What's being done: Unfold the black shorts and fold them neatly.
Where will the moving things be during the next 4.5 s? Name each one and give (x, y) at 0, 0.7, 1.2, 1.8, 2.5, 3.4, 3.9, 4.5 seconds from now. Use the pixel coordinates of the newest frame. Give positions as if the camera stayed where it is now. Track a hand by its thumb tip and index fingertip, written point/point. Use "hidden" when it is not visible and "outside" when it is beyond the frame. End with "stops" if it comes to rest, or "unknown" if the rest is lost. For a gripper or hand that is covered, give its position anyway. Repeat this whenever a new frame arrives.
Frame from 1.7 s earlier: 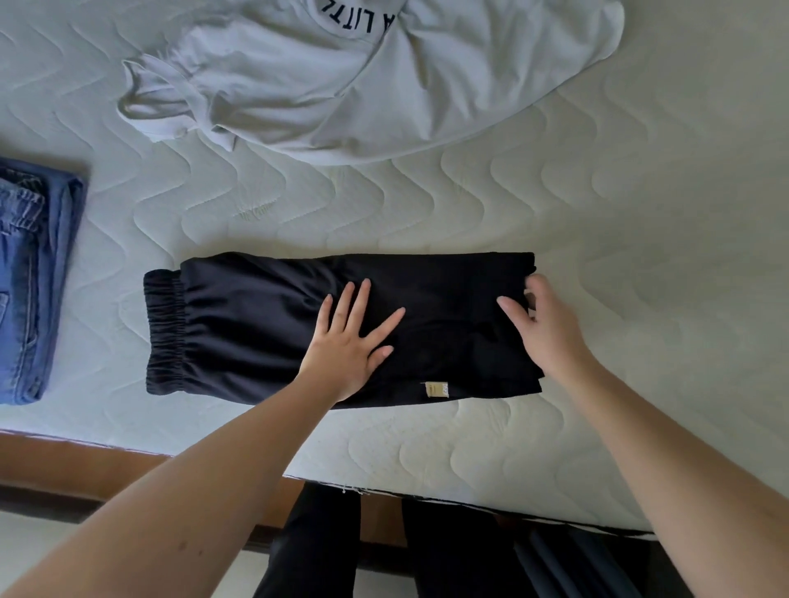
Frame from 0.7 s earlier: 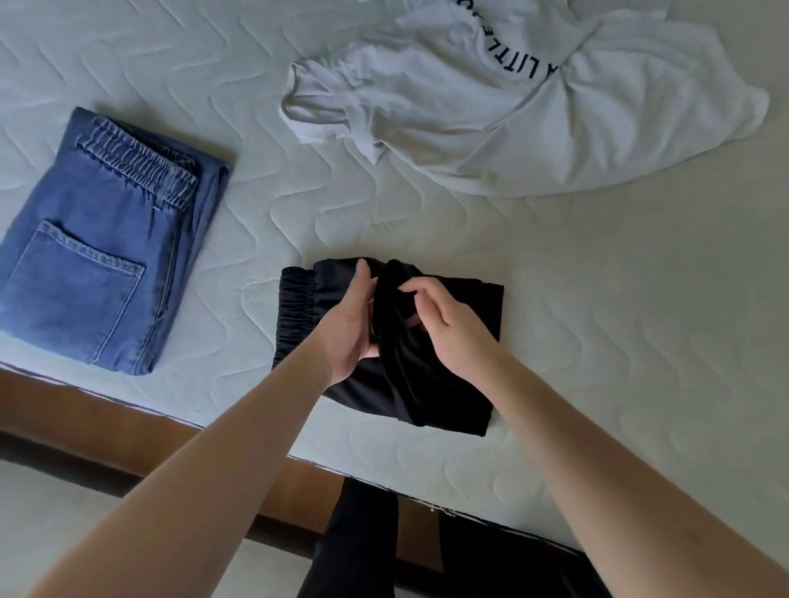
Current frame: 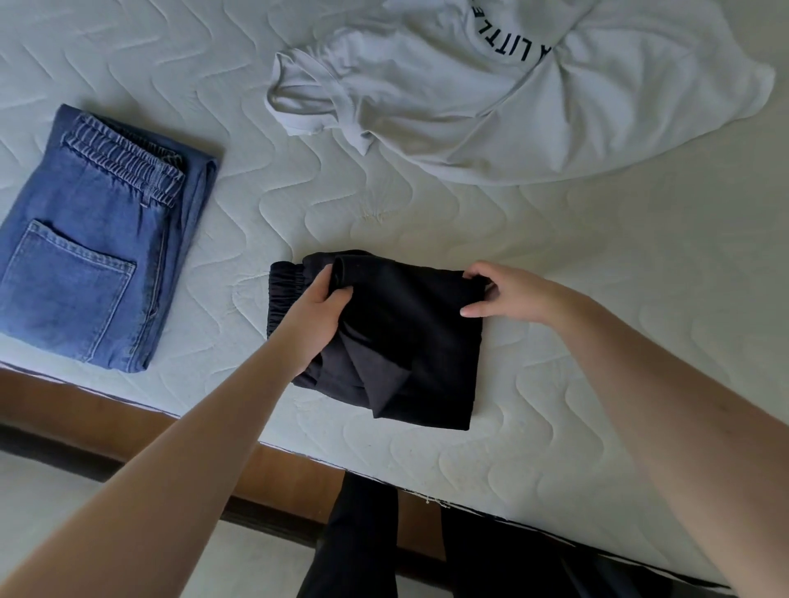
black shorts: (385, 342) (363, 336) (360, 335) (361, 335) (368, 335) (424, 246) (417, 304) (413, 311)
left hand: (355, 282)/(365, 262) (299, 273)/(293, 272) (269, 339)/(286, 281) (267, 358)/(259, 318) (308, 281)/(269, 261) (319, 284)/(332, 240) (338, 336)/(338, 314) (350, 301)/(337, 277)
right hand: (461, 314)/(460, 285) (415, 289)/(450, 285) (417, 292)/(453, 279) (417, 294)/(454, 280) (438, 298)/(445, 291) (513, 283)/(519, 259) (505, 323)/(515, 305) (475, 283)/(485, 263)

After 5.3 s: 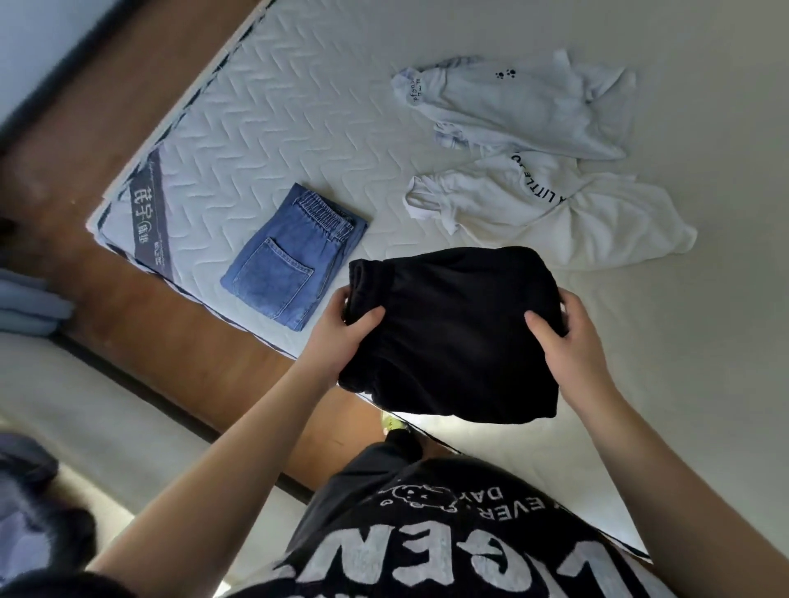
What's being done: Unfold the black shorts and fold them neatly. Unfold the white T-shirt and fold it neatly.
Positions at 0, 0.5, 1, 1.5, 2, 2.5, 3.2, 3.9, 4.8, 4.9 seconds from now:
black shorts: (454, 333) (450, 353) (324, 335) (264, 302) (276, 252) (295, 262) (299, 265) (293, 258) stops
left hand: (385, 306)/(370, 286) (373, 340)/(352, 320) (222, 360)/(212, 343) (181, 332)/(169, 314) (232, 282)/(223, 273) (256, 286)/(244, 284) (277, 270)/(254, 258) (283, 271)/(264, 255) (302, 311)/(293, 286) (307, 315)/(298, 287)
right hand: (526, 314)/(538, 289) (522, 325)/(530, 291) (364, 283)/(356, 255) (289, 245)/(283, 222) (294, 205)/(294, 192) (308, 218)/(307, 205) (284, 257)/(274, 238) (303, 242)/(297, 220) (345, 278)/(349, 253) (357, 289)/(362, 262)

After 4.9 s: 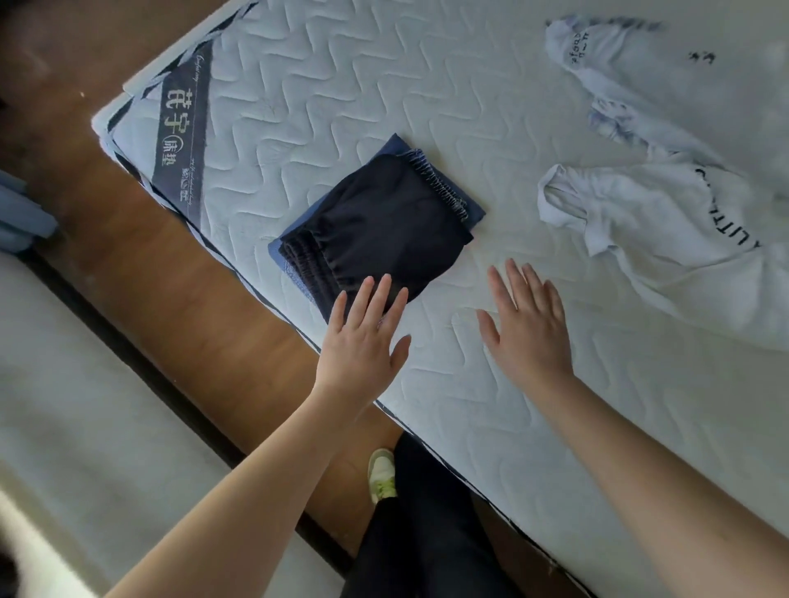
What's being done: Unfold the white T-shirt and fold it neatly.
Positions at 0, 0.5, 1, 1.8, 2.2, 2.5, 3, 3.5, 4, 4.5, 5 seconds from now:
white T-shirt with black lettering: (697, 247) (697, 247) (697, 247) (697, 247) (697, 247) (652, 260) (618, 321) (592, 362) (567, 363) (569, 359) (560, 355)
left hand: (407, 335)/(398, 289) (601, 357)/(602, 289) (771, 376)/(768, 316) (687, 328)/(705, 291) (648, 300)/(661, 277) (646, 285)/(663, 273) (610, 384)/(617, 379) (678, 425)/(661, 408) (724, 384)/(756, 368) outside/(778, 347) (733, 406)/(770, 378)
right hand: (486, 312)/(500, 273) (693, 358)/(730, 314) outside (737, 348)/(766, 322) (713, 328)/(731, 309) (736, 327)/(739, 305) (713, 434)/(707, 404) (697, 486)/(688, 450) outside (770, 468)/(764, 439) (768, 488)/(759, 466)

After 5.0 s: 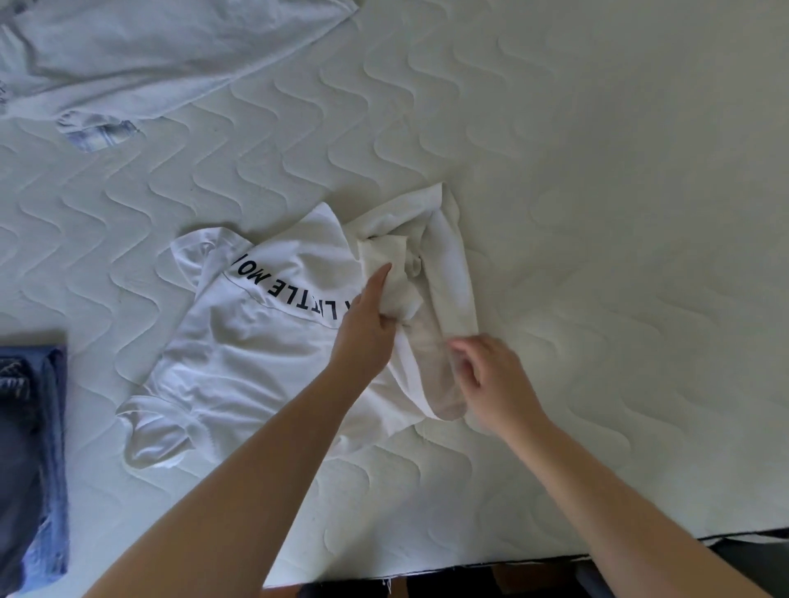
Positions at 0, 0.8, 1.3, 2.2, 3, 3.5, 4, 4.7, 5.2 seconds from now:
white T-shirt with black lettering: (320, 339) (285, 345) (263, 370) outside outside hidden hidden (433, 488) hidden
left hand: (383, 318)/(389, 262) (267, 397)/(259, 381) (224, 414)/(241, 430) outside unknown
right hand: (465, 363)/(451, 345) (429, 235)/(421, 218) (385, 373)/(386, 347) (579, 514)/(547, 441) unknown

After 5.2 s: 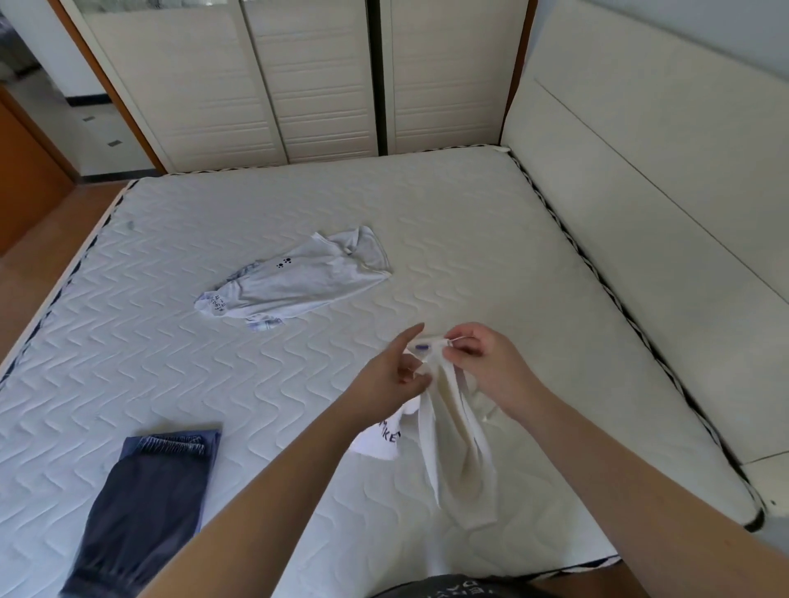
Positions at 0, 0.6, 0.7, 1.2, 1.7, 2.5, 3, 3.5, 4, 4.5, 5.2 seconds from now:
white T-shirt with black lettering: (438, 425) (422, 433) (420, 435) (412, 423) (408, 411) (424, 335) (432, 317) (408, 375) (410, 395) (407, 391) (408, 377)
left hand: (428, 375)/(424, 326) (424, 360)/(420, 360) (419, 352)/(417, 356) (411, 350)/(406, 357) (389, 341)/(385, 354) (318, 254)/(305, 260) (254, 241)/(247, 254) (279, 324)/(281, 328) (286, 374)/(295, 362) (276, 367)/(284, 369) (262, 350)/(271, 345)
right hand: (444, 351)/(444, 340) (440, 356)/(440, 362) (427, 385)/(424, 383) (412, 374)/(424, 354) (435, 375)/(428, 375) (546, 308)/(550, 297) (595, 255)/(612, 255) (558, 325)/(556, 323) (562, 355)/(546, 350) (561, 356)/(549, 352) (578, 349)/(569, 339)

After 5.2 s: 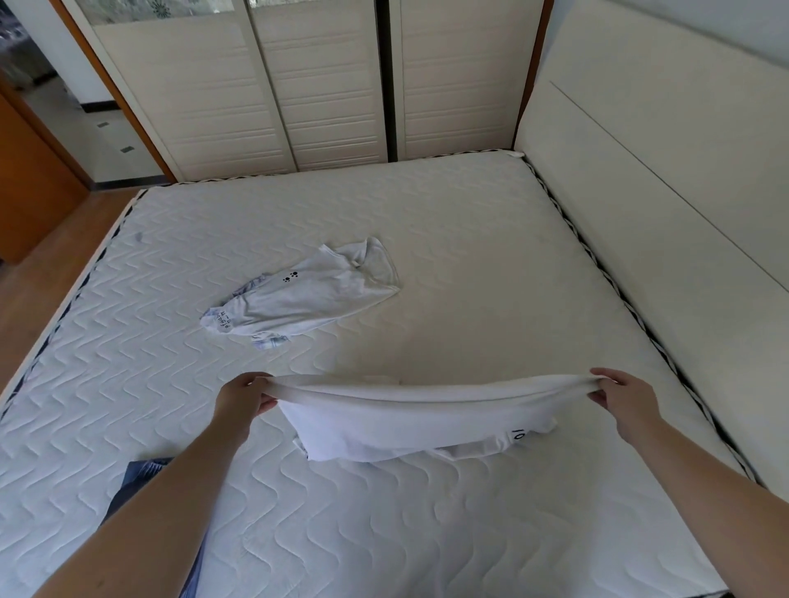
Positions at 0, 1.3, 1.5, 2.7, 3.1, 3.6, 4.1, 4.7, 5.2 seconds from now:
white T-shirt with black lettering: (417, 417) (430, 190) (447, 276) (446, 446) (448, 451) (450, 444) (451, 448) (441, 435) (429, 424)
left hand: (262, 387)/(272, 381) (262, 150)/(262, 161) (298, 292)/(296, 290) (316, 596)/outside outside (337, 588)/(326, 580) (380, 480)/(374, 471) (313, 390)/(321, 366) (310, 377)/(308, 373)
right hand: (602, 387)/(591, 375) (623, 137)/(624, 134) (600, 265)/(599, 261) (610, 577)/(616, 577) (614, 586)/(624, 588) (585, 553)/(595, 532) (492, 462)/(495, 443) (391, 392)/(393, 373) (346, 380)/(356, 363)

